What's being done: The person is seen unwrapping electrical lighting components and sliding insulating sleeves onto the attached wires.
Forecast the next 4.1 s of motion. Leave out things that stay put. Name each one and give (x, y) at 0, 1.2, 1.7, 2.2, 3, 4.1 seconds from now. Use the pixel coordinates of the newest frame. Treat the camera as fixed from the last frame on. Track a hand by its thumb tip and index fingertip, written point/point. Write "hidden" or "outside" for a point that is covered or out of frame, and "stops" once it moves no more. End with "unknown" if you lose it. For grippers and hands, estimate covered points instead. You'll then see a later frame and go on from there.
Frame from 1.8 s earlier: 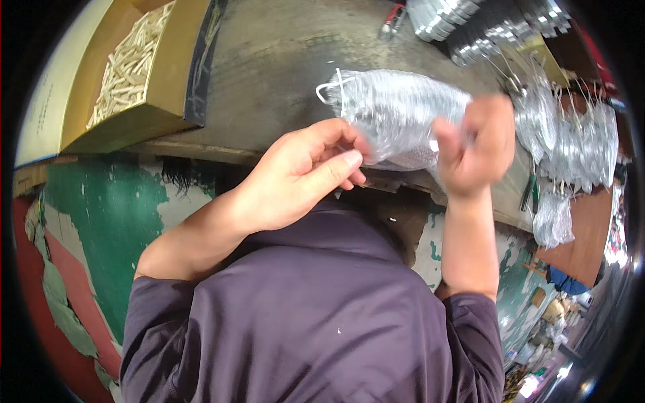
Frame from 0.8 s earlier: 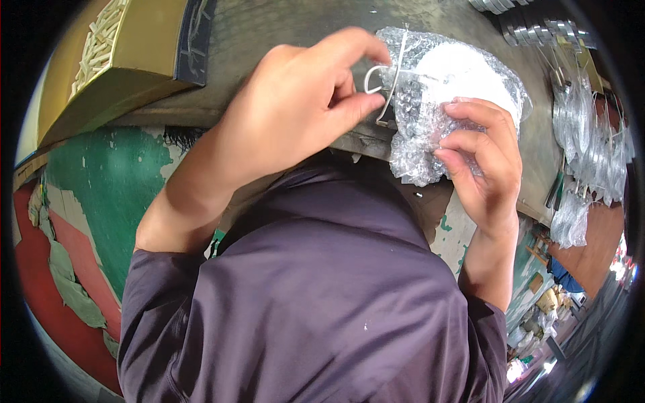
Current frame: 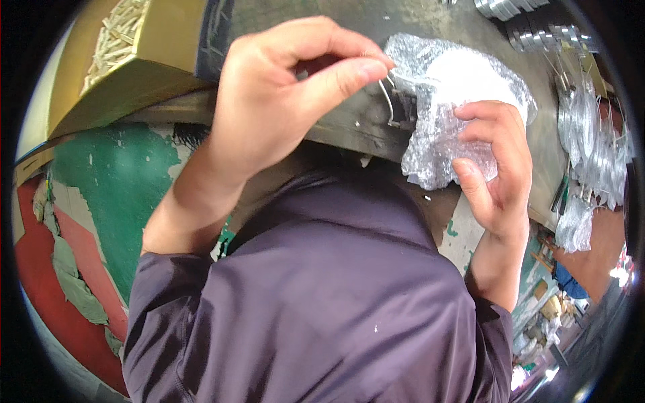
bubble-wrapped round component with white wires: (464, 106) (478, 107) (478, 107) (478, 107) (453, 113) (465, 112)
cream insulating sleeve: hidden hidden (323, 46) (370, 77) (378, 116) (410, 118)
cream insulating sleeve: hidden hidden (287, 37) (324, 92) (354, 122) (383, 135)
right hand: (450, 155)/(462, 138) (371, 106)/(380, 98) (369, 102)/(379, 98) (402, 104)/(412, 88) (467, 165)/(467, 88) (460, 166)/(483, 96)

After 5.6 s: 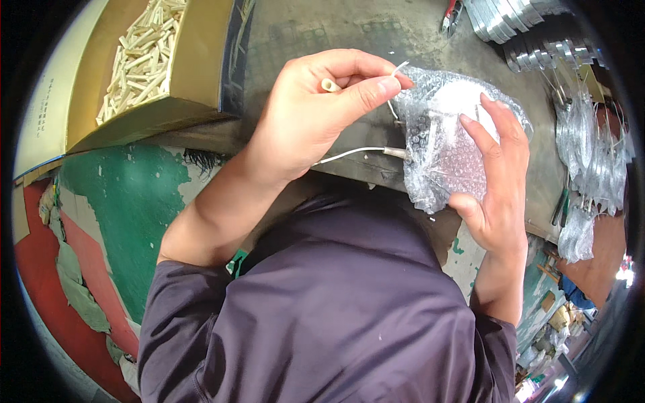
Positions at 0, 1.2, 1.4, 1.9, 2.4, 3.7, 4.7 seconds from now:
bubble-wrapped round component with white wires: (459, 136) (497, 138) (497, 138) (455, 134) (458, 134) (447, 141) (447, 141)
cream insulating sleeve: (330, 86) (348, 41) (361, 52) (383, 95) (400, 123) hidden hidden
left hand: (399, 86)/(409, 81) (344, 36)/(371, 34) (364, 48)/(385, 51) (391, 110)/(392, 99) (391, 118)/(391, 113) (419, 117)/(420, 107) (408, 117)/(405, 115)
right hand: (448, 181)/(468, 121) (378, 89)/(375, 95) (388, 93)/(381, 87) (438, 185)/(455, 139) (478, 157)/(486, 159) (452, 121)/(454, 92) (446, 129)/(434, 103)

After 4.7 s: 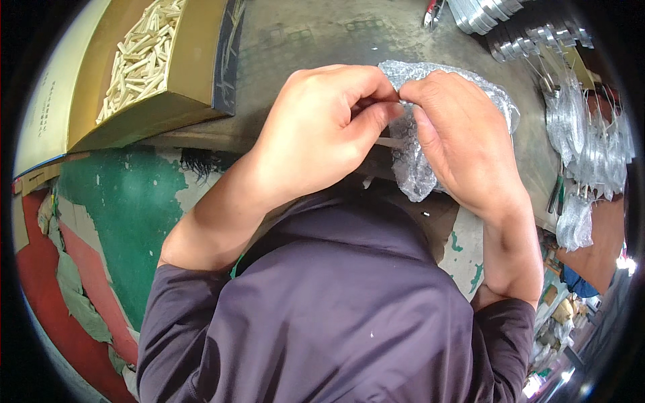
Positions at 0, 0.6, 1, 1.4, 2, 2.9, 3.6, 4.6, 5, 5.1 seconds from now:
bubble-wrapped round component with white wires: (428, 126) (428, 126) (440, 128) (492, 97) (503, 135) (565, 108) (572, 122) stops
bubble-wrapped round component with white wires: hidden hidden hidden (397, 115) (397, 115) (397, 115) (432, 123) (448, 138) stops
cream insulating sleeve: (390, 143) (390, 143) (390, 143) (484, 67) (521, 88) hidden hidden hidden hidden hidden
cream insulating sleeve: hidden hidden (382, 114) (505, 49) (542, 101) hidden hidden hidden hidden hidden
left hand: (387, 107)/(384, 105) (398, 100)/(398, 96) (366, 88)/(373, 92) (361, 93)/(367, 60) (511, 121)/(503, 62) (377, 56)/(389, 46) (455, 107)/(452, 67) (400, 107)/(422, 109) (386, 159)/(387, 139) (393, 160)/(395, 140)
right hand: (424, 115)/(410, 91) (432, 105)/(443, 92) (441, 174)/(435, 103) (457, 121)/(495, 39) (515, 159)/(499, 113) (580, 113)/(589, 110) (456, 158)/(478, 147) (489, 163)/(480, 118) (471, 120)/(446, 100) (467, 117)/(447, 96)

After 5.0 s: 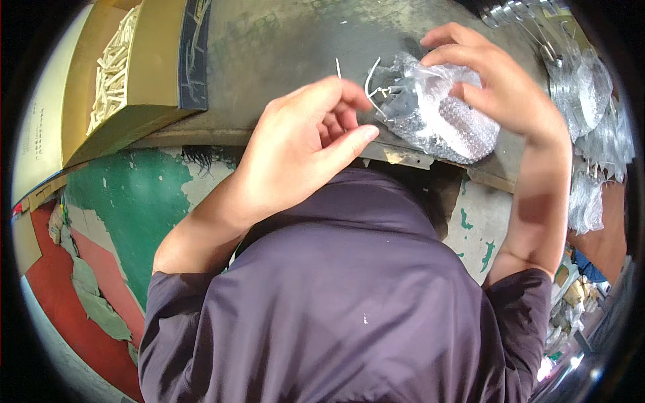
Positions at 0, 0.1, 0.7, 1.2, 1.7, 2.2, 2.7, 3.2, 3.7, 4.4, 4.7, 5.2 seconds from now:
bubble-wrapped round component with white wires: (443, 109) (441, 112) (447, 113) (478, 99) (478, 99) (478, 99) (478, 99) (478, 99) (442, 109) stops
cream insulating sleeve: hidden hidden hidden hidden hidden (109, 36) (303, 58) (350, 84) (384, 114) (379, 114) (396, 117) (392, 116)
cream insulating sleeve: hidden hidden hidden hidden hidden hidden (265, 61) (310, 98) (356, 124) (323, 118) (354, 131) (319, 77)
left hand: (372, 137)/(373, 115) (380, 137)/(381, 116) (369, 138)/(390, 123) (299, 108)/(295, 95) (154, 67)/(154, 60) (104, 32)/(138, 15) (298, 50)/(325, 53) (365, 88)/(371, 85) (393, 127)/(391, 117) (358, 116)/(360, 110) (385, 120)/(382, 115) (360, 92)/(359, 76)
right hand: (469, 92)/(440, 71) (463, 89)/(438, 66) (444, 121)/(455, 116) (382, 127)/(378, 108) (364, 109)/(368, 100) (373, 104)/(376, 101) (360, 106)/(362, 100) (384, 114)/(387, 102) (437, 152)/(448, 85) (441, 151)/(450, 91) (441, 152)/(449, 91) (436, 103)/(434, 56)

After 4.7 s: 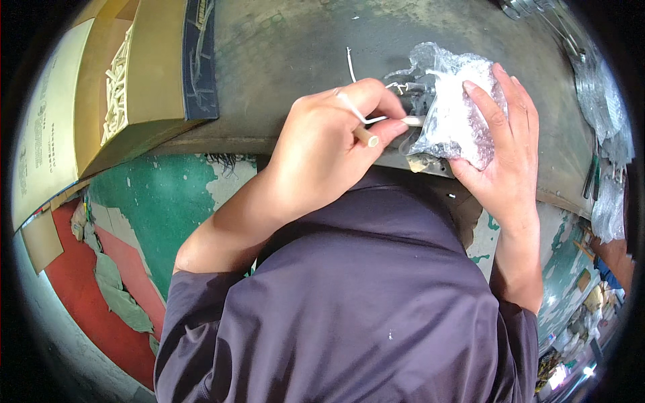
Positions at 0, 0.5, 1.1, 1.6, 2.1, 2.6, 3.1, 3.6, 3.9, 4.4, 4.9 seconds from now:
bubble-wrapped round component with white wires: (459, 109) (459, 109) (495, 113) (495, 113) (495, 113) (495, 113) (460, 109) (458, 109) (458, 109) (459, 107) (480, 109)
cream insulating sleeve: (367, 137) (324, 82) (260, 15) (313, 30) (286, 17) (349, 35) (382, 77) (389, 82) (398, 85) (404, 83) hidden
left hand: (400, 124)/(397, 118) (373, 93)/(370, 77) (297, 15)/outside (344, 42)/(355, 29) (305, 4)/outside (358, 19)/(377, 29) (386, 77)/(385, 71) (390, 90)/(390, 79) (387, 90)/(383, 81) (340, 127)/(338, 116) (432, 116)/(432, 100)
right hand: (462, 155)/(468, 89) (454, 104)/(449, 51) (383, 72)/(391, 64) (371, 55)/(364, 49) (364, 58)/(371, 54) (423, 53)/(430, 33) (476, 106)/(486, 103) (476, 108)/(485, 104) (477, 107)/(486, 104) (479, 103)/(486, 98) (464, 133)/(468, 90)

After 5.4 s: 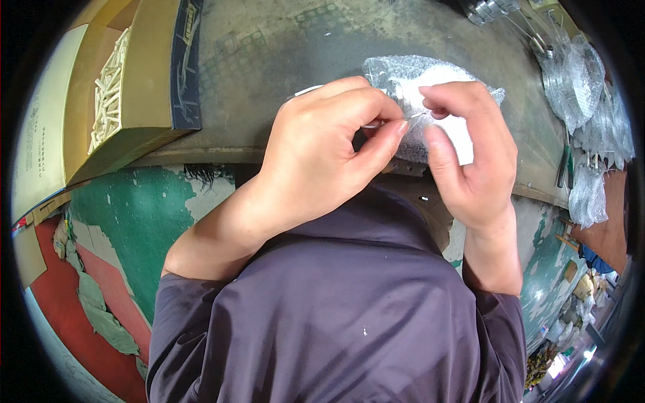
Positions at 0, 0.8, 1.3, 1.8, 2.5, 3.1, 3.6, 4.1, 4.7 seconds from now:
bubble-wrapped round component with white wires: (438, 109) (438, 109) (440, 80) (491, 114) (576, 83) (572, 80) (578, 88) stops
cream insulating sleeve: hidden hidden (420, 65) (462, 37) hidden hidden hidden hidden hidden
cream insulating sleeve: hidden hidden (423, 31) (494, 41) hidden hidden hidden hidden hidden
left hand: (395, 126)/(392, 121) (373, 117)/(369, 122) (319, 121)/(288, 45) (479, 131)/(477, 91) (391, 100)/(401, 93) (400, 104)/(406, 99) (408, 109)/(414, 105) (416, 107)/(420, 101) outside
right hand: (424, 121)/(428, 105) (491, 115)/(491, 100) (424, 107)/(441, 20) (510, 135)/(494, 81) (563, 70)/(573, 63) (562, 74)/(580, 71) unknown

